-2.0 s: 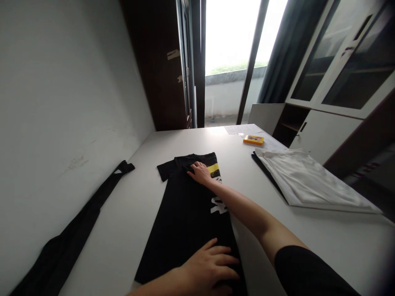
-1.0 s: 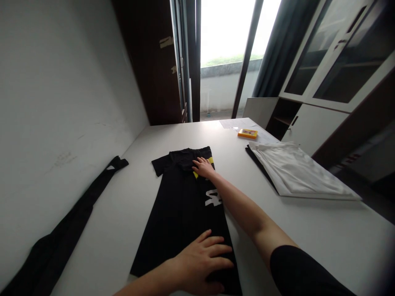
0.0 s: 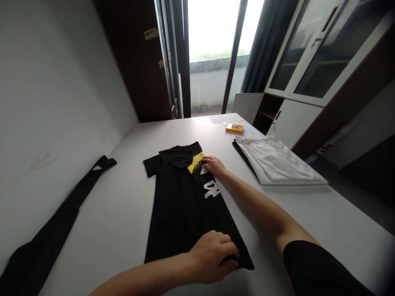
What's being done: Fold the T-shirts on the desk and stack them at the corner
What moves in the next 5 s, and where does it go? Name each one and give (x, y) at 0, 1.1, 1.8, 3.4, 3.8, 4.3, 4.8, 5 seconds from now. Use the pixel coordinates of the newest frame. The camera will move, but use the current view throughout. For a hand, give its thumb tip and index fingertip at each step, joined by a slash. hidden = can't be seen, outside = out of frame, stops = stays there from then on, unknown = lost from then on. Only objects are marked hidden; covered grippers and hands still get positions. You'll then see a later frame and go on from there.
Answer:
black T-shirt with white and yellow print: (184, 200) (189, 201) (188, 202) (202, 199) (202, 199) (202, 197) stops
left hand: (236, 267)/(235, 262) (180, 201)/(184, 192) (154, 159)/(150, 158) (192, 202)/(188, 209) (210, 235)/(212, 220) (210, 239)/(215, 235) (209, 231)/(213, 227) (208, 228)/(211, 218)
right hand: (203, 165)/(201, 160) (192, 171)/(189, 162) (188, 177)/(185, 168) (185, 140)/(181, 139) (198, 150)/(194, 146) (204, 151)/(201, 147) (203, 156)/(200, 153) (202, 156)/(200, 153)

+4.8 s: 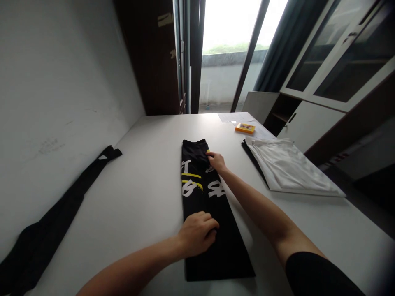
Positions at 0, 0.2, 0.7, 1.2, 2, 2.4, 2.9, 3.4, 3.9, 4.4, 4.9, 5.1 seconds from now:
black T-shirt with white and yellow print: (206, 197) (205, 195) (205, 198) (205, 198) (203, 208) (204, 207) (204, 207) (205, 211) stops
left hand: (213, 233)/(217, 229) (211, 230)/(215, 220) (225, 271)/(233, 241) (221, 271)/(222, 258) (221, 263)/(223, 261) (222, 248)/(225, 240) (228, 275)/(239, 254) (231, 290)/(242, 264) (231, 286)/(244, 263) (233, 286)/(246, 263) stops
right hand: (210, 154)/(207, 151) (209, 155)/(207, 151) (209, 154)/(206, 152) (204, 155)/(203, 152) (201, 149)/(200, 147) (193, 146)/(195, 144) (189, 148)/(184, 141) (193, 144)/(188, 141) (192, 153)/(191, 153) (193, 156)/(195, 149) (188, 166)/(187, 157) (183, 162)/(182, 155)

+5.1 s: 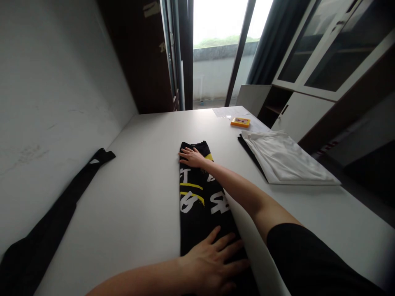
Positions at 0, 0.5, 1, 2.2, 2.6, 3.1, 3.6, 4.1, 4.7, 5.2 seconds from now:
black T-shirt with white and yellow print: (206, 211) (206, 212) (206, 212) (206, 212) (206, 211) (205, 210) (205, 208) (203, 199) (203, 193) (204, 193)
left hand: (240, 288)/(252, 262) (237, 286)/(248, 261) (237, 286)/(249, 263) (235, 277)/(244, 252) (234, 279)/(244, 253) (234, 277)/(243, 252) (233, 276)/(242, 253) (230, 266)/(235, 244) (232, 279)/(240, 247) (236, 289)/(245, 256)
right hand: (180, 161)/(179, 153) (176, 159)/(176, 149) (183, 189)/(177, 175) (201, 152)/(204, 146) (203, 147)/(204, 141) (202, 148)/(200, 146) (199, 149)/(195, 145) (201, 141)/(196, 139) (199, 151)/(198, 145) (189, 168)/(185, 159)

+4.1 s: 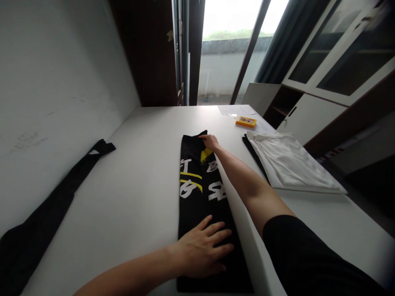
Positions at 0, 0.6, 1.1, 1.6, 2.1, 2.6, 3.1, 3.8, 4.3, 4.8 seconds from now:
left hand: (227, 270)/(234, 248) (229, 284)/(238, 252) (232, 294)/(243, 261) outside/(245, 279) (201, 217)/(209, 213) (214, 254)/(225, 229) outside/(243, 267) (212, 249)/(209, 241) (189, 243)/(189, 242) (199, 257)/(207, 241)
right hand: (204, 139)/(199, 137) (201, 149)/(200, 143) (190, 166)/(187, 157) (186, 193)/(178, 179) (202, 198)/(193, 182) (208, 178)/(206, 165) (204, 185)/(202, 169) (206, 183)/(205, 169) (220, 234)/(211, 212) (220, 270)/(220, 266)

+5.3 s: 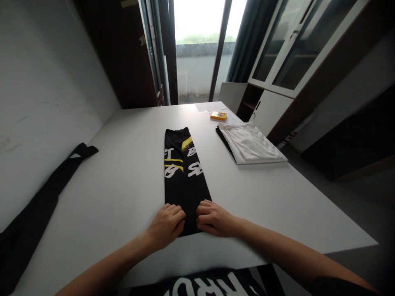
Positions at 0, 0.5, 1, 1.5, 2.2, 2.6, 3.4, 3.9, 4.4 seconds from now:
left hand: (182, 219)/(182, 223) (180, 219)/(189, 220) (173, 216)/(180, 213) (187, 231)/(192, 227) (197, 249)/(206, 221) (195, 240)/(204, 222) (193, 236)/(201, 218) (188, 233)/(198, 212) (174, 236)/(189, 220)
right hand: (199, 228)/(202, 229) (197, 233)/(197, 225) (196, 226)/(200, 226) (201, 205)/(201, 208) (184, 165)/(181, 154) (180, 159)/(176, 152) (169, 156)/(167, 148) (178, 153)/(176, 145) (201, 176)/(192, 169)

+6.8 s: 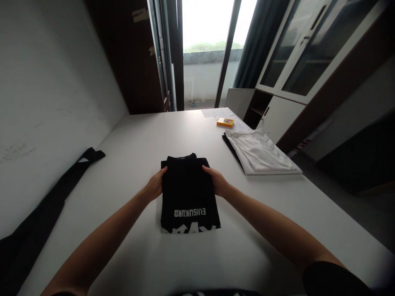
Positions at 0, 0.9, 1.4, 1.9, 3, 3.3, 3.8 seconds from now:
black T-shirt with white and yellow print: (189, 195) (186, 183) (187, 184) (187, 183) stops
left hand: (168, 167)/(176, 171) (174, 152)/(174, 153) (172, 154)/(172, 151) (175, 166)/(173, 158) (210, 207)/(214, 204) (211, 202)/(210, 199) (216, 210)/(219, 204)
right hand: (201, 167)/(196, 172) (193, 151)/(190, 150) (195, 150)/(192, 148) (185, 162)/(184, 155) (192, 156)/(187, 154) stops

